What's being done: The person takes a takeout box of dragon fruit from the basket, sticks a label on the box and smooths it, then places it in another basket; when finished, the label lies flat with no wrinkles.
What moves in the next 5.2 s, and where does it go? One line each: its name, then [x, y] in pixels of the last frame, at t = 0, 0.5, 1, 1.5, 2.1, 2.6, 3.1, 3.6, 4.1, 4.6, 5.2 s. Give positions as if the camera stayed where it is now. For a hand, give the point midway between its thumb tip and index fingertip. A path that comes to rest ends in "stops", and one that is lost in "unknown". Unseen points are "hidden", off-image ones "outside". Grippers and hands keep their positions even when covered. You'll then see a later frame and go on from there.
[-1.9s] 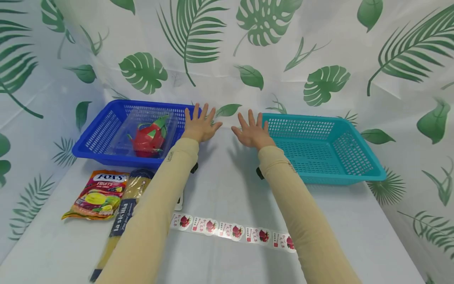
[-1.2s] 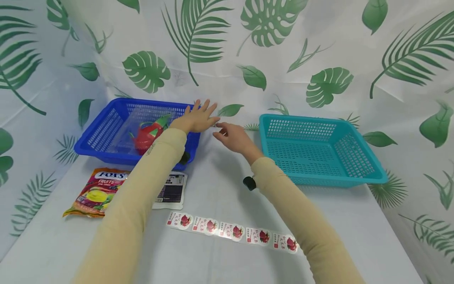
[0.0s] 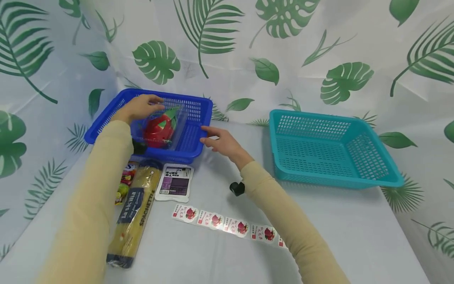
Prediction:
clear plastic takeout box of dragon fruit: [157, 127] [157, 127] [157, 126] [160, 125] [163, 125] [164, 126] [165, 126] [166, 125] [170, 115] [178, 108] [192, 98]
left hand: [172, 104] [152, 110] [151, 116] [156, 115] [161, 114] [163, 115] [163, 116] [163, 114] [163, 101] [169, 93] [184, 83]
right hand: [209, 133] [209, 133] [209, 133] [209, 133] [209, 133] [209, 132] [209, 133] [209, 133] [211, 131] [214, 115] [216, 103]

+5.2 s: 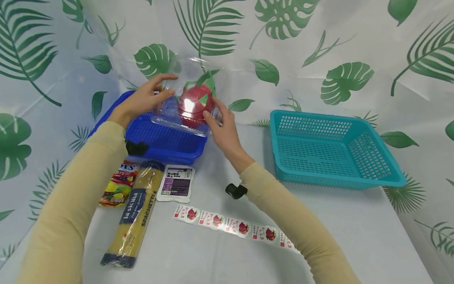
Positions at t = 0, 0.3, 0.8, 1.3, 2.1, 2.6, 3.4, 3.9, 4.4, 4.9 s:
clear plastic takeout box of dragon fruit: [190, 99] [202, 99] [218, 107] [228, 116] [235, 126] [237, 132] [237, 135] [238, 136] stops
left hand: [184, 85] [195, 87] [210, 101] [220, 113] [227, 124] [229, 128] [230, 131] stops
right hand: [216, 104] [228, 102] [244, 111] [253, 119] [260, 127] [262, 131] [261, 136] [262, 136] stops

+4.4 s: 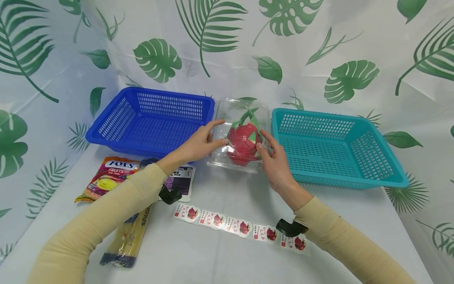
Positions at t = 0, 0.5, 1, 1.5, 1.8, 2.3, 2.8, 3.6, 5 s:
clear plastic takeout box of dragon fruit: [240, 136] [240, 137] [241, 141] [241, 144] [242, 146] [240, 150] stops
left hand: [233, 131] [233, 131] [231, 137] [231, 145] [230, 149] [227, 153] [227, 153] [228, 151] [227, 147]
right hand: [266, 136] [266, 138] [268, 140] [268, 142] [268, 145] [264, 150] stops

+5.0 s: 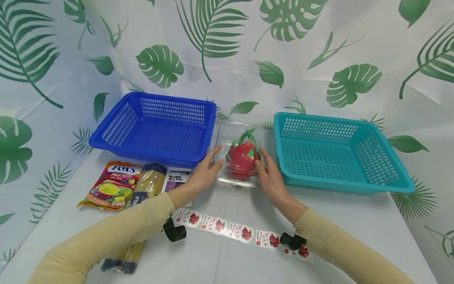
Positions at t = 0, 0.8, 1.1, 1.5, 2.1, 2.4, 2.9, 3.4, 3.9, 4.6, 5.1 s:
left hand: [229, 152] [229, 151] [229, 151] [224, 163] [238, 196] [257, 210] [278, 235] [280, 243] stops
right hand: [266, 154] [267, 153] [267, 154] [274, 163] [307, 200] [320, 214] [313, 232] [307, 240] [308, 242] [307, 246] [307, 246]

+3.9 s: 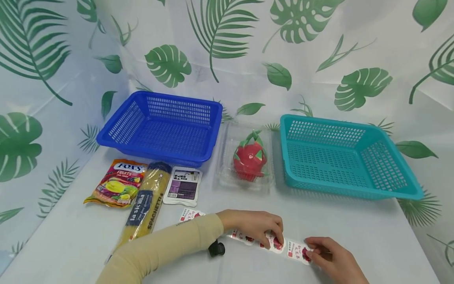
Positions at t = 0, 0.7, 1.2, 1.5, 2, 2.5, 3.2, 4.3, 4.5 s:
white dragon fruit label sticker: [299, 252] [299, 253] [298, 253] [299, 252] [304, 245] [306, 242] [306, 233] [295, 226] [296, 213]
left hand: [283, 245] [283, 245] [283, 246] [283, 246] [283, 246] [283, 245] [285, 243] [297, 220] [296, 210]
right hand: [312, 246] [311, 250] [311, 250] [311, 247] [315, 241] [317, 237] [317, 228] [304, 218] [306, 203]

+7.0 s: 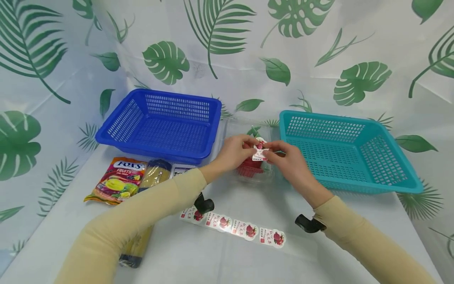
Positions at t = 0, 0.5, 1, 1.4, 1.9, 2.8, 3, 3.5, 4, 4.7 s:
white dragon fruit label sticker: [260, 150] [251, 145] stops
left hand: [265, 148] [256, 142] stops
right hand: [271, 148] [262, 145] [260, 146] stops

